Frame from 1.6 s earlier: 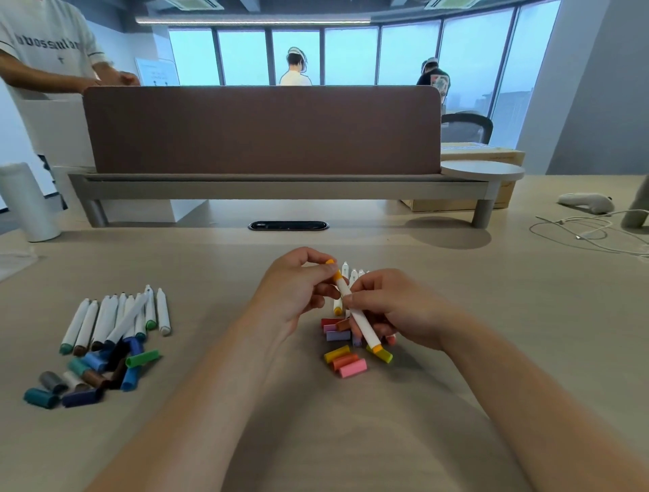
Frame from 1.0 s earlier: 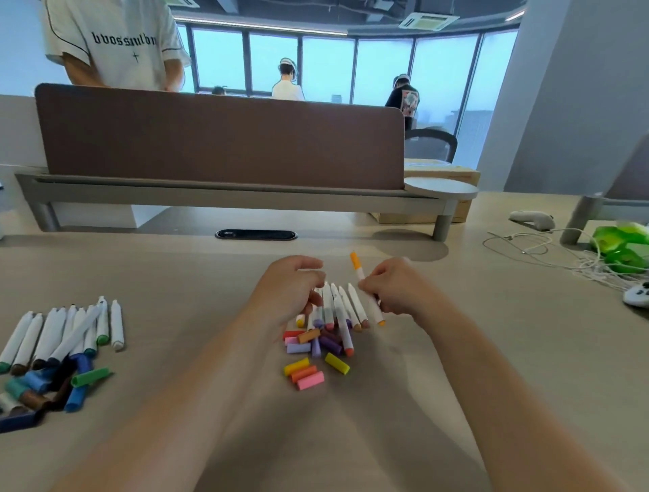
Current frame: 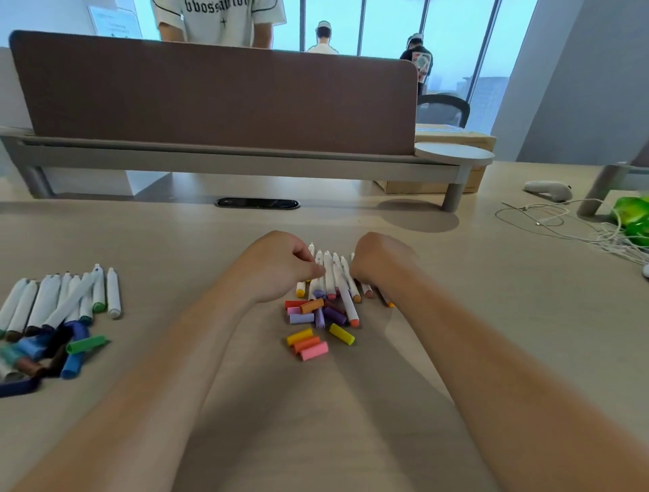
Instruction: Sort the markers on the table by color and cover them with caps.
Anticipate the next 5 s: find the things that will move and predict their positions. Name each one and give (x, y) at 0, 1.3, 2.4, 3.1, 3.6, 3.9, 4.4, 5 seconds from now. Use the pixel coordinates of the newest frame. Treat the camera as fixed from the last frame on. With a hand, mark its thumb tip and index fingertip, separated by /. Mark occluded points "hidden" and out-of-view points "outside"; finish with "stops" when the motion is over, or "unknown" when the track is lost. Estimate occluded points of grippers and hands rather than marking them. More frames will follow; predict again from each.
white marker with salmon end: (364, 286) (350, 263) (349, 261) (327, 287) (328, 288) (330, 285) (339, 272) (371, 286)
salmon cap: hidden hidden hidden (282, 234) (302, 248) (300, 253) (313, 241) (354, 260)
left hand: (324, 262)/(317, 269) (326, 292)/(338, 299) (322, 310)/(318, 319) (281, 234)/(287, 228) (295, 237)/(299, 233) (294, 242)/(297, 241) (304, 238)/(310, 229) (322, 248)/(332, 248)
right hand: (370, 262)/(368, 272) (347, 259)/(363, 267) (343, 254)/(353, 268) (321, 281)/(317, 285) (317, 279)/(313, 285) (317, 276)/(314, 281) (324, 255)/(328, 264) (363, 261)/(376, 275)

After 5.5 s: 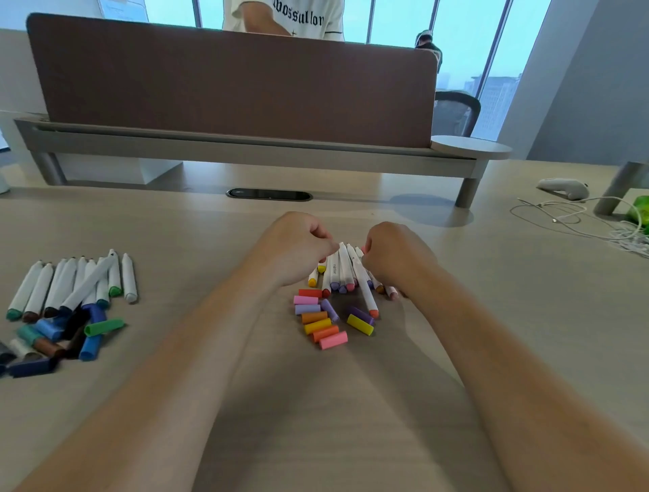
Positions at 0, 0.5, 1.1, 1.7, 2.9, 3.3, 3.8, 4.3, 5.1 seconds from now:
white marker with tan-orange end: (370, 274) (370, 274) (371, 275) (366, 246) (329, 276) (333, 272) (338, 269) (379, 251) hidden
tan-orange cap: (314, 317) (314, 317) (314, 317) (317, 317) (300, 223) (303, 222) (312, 231) (362, 219) (365, 248)
left hand: (336, 236)/(334, 244) (337, 242)/(333, 250) (333, 258)/(328, 261) (313, 311)/(311, 311) (294, 218)/(296, 212) (298, 219)/(300, 213) (304, 223)/(302, 219) (326, 227)/(325, 217) (329, 231)/(332, 244)
right hand: (373, 256)/(371, 259) (379, 256)/(379, 262) (372, 268)/(377, 271) (362, 249)/(377, 263) (322, 275)/(323, 280) (324, 269)/(321, 275) (325, 258)/(323, 267) (372, 244)/(378, 255) (370, 260)/(375, 265)

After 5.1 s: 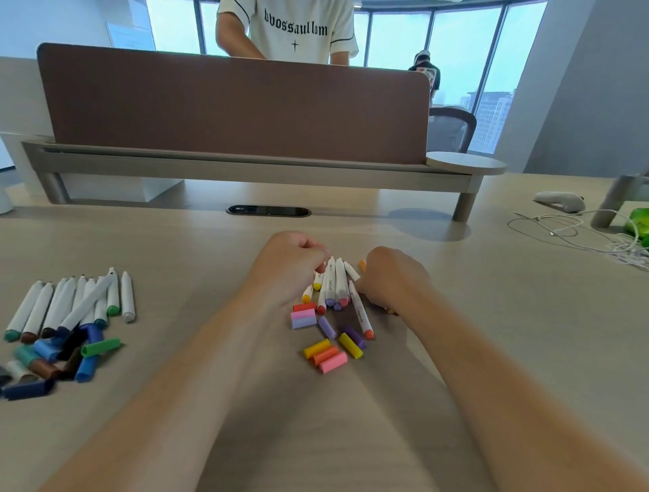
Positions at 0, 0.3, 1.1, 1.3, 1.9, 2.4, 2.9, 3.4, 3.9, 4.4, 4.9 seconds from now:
white marker with purple end: (353, 273) (356, 268) (361, 269) (361, 269) (366, 266) (348, 275) (344, 284) (349, 280) (378, 284) (379, 291) (380, 299)
purple cap: (354, 338) (354, 338) (354, 338) (354, 338) (326, 282) (307, 243) (310, 248) (313, 249) (357, 251) hidden hidden
left hand: (325, 249)/(328, 261) (335, 268)/(331, 276) (331, 328)/(338, 326) (341, 329)/(336, 325) (361, 326)/(343, 328) (296, 248)/(309, 242) (294, 244)/(311, 243) (296, 240)/(309, 242) (323, 246)/(337, 245) (312, 246)/(327, 252) (302, 271)/(305, 275)
right hand: (368, 277)/(372, 281) (364, 272)/(373, 280) (355, 271)/(353, 276) (355, 272)/(354, 276) (359, 269)/(357, 272) (348, 279)/(342, 281) (339, 288)/(332, 290) (333, 272)/(329, 278) (369, 275)/(376, 285) (338, 275)/(349, 279) (334, 288)/(341, 277)

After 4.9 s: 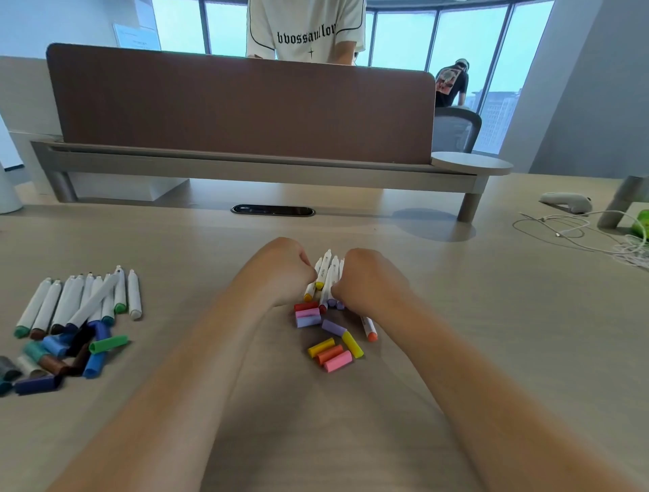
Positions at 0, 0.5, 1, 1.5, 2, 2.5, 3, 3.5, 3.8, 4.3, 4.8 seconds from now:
white marker with coral-pink end: (342, 274) (350, 258) (360, 247) (357, 250) (349, 254) (337, 280) (345, 287) (361, 269) (377, 289) (376, 302) (386, 315)
coral-pink cap: (338, 361) (338, 361) (338, 361) (337, 354) (321, 264) (301, 236) (312, 252) (344, 234) (359, 257) (358, 273) (358, 270)
white marker with red-orange end: (368, 326) (368, 326) (368, 326) (368, 326) (368, 326) (368, 326) (368, 326) (368, 326) (368, 326) (368, 326) (372, 312)
left hand: (307, 270)/(310, 274) (326, 286)/(322, 291) (356, 354)/(348, 340) (345, 354)/(338, 351) (320, 263)/(318, 277) (291, 236)/(306, 238) (300, 235)/(303, 239) (315, 241)/(318, 229) (318, 243)/(330, 245) (321, 244)/(331, 252) (315, 274)/(314, 279)
right hand: (339, 287)/(346, 277) (359, 266)/(351, 272) (360, 272)/(356, 269) (356, 271)/(351, 271) (344, 261)/(345, 272) (329, 276)/(324, 286) (333, 278)/(329, 288) (356, 260)/(365, 278) (369, 275)/(377, 283) (367, 278)/(372, 284) (360, 297)/(375, 299)

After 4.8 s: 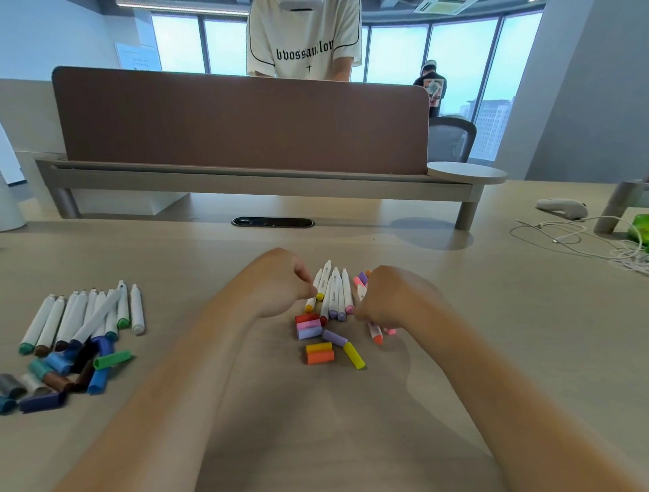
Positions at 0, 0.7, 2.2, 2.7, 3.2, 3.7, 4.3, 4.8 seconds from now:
white marker with red-orange end: (371, 323) (342, 279) (341, 278) (345, 281) (347, 280) (340, 278) (339, 292) (330, 296)
red-orange cap: (320, 357) (320, 357) (320, 357) (320, 357) (328, 359) (312, 262) (303, 254) (291, 252)
left hand: (314, 286)/(314, 290) (303, 303)/(307, 303) (307, 315)/(301, 314) (326, 339)/(317, 336) (328, 360)/(317, 350) (306, 260)/(312, 264) (289, 252)/(304, 252) (288, 247)/(300, 238)
right hand: (359, 308)/(375, 309) (345, 281)/(341, 297) (343, 279)/(340, 293) (348, 284)/(346, 299) (351, 285)/(349, 297) (343, 283)/(331, 280) (334, 290)/(328, 294) (331, 296)/(324, 304)

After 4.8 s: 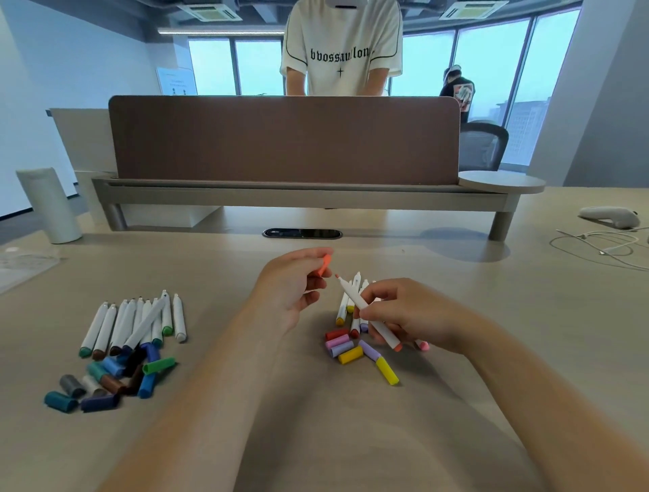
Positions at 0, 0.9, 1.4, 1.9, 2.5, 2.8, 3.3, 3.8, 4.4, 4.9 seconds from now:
white marker with red-orange end: (368, 312) (380, 298) (403, 317) (406, 325) (409, 335) stops
red-orange cap: (323, 265) (352, 261) (380, 284) (386, 293) (386, 293) (386, 293) hidden hidden hidden hidden
white marker with light pink end: (381, 315) (381, 315) (381, 315) (376, 296) (388, 280) (382, 280) (374, 277) (376, 284) (371, 300) (371, 305)
light pink cap: (338, 341) (338, 341) (338, 341) (338, 341) (338, 341) (338, 341) (349, 347) (344, 280) (332, 267) (342, 275)
left hand: (320, 261)/(332, 252) (343, 266)/(350, 253) (346, 270)/(355, 278) (342, 296)/(342, 303) (338, 339)/(331, 335) (342, 338)/(331, 333) (348, 343)/(326, 341) (336, 295)/(335, 295) (317, 269)/(322, 266) (330, 263)/(342, 266)
right hand: (364, 309)/(357, 317) (369, 286)/(367, 298) (399, 301)/(406, 307) (392, 301)/(396, 308) (395, 286)/(411, 299) (393, 280)/(389, 293) (374, 287)/(372, 283) (370, 284)/(375, 291) (366, 301)/(368, 305) (364, 299)/(370, 311)

